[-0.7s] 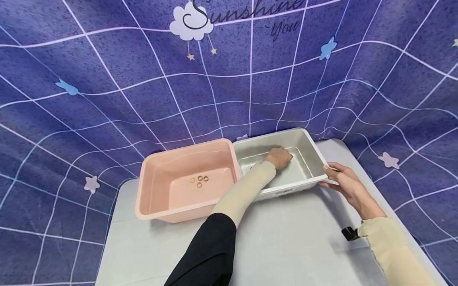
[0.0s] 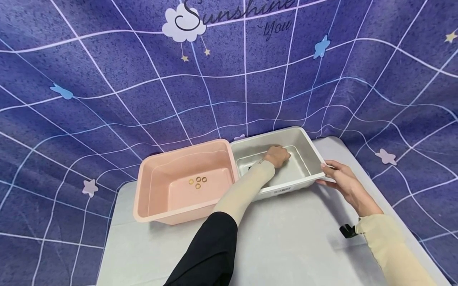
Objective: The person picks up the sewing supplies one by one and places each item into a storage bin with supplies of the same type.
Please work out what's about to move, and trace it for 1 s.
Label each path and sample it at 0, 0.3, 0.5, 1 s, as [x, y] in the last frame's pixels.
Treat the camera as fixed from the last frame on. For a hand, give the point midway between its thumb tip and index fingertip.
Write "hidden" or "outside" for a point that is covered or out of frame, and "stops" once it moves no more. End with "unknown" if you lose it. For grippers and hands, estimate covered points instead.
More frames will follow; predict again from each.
small gold thimble ring: [291, 156] [290, 154] [292, 151] [294, 147]

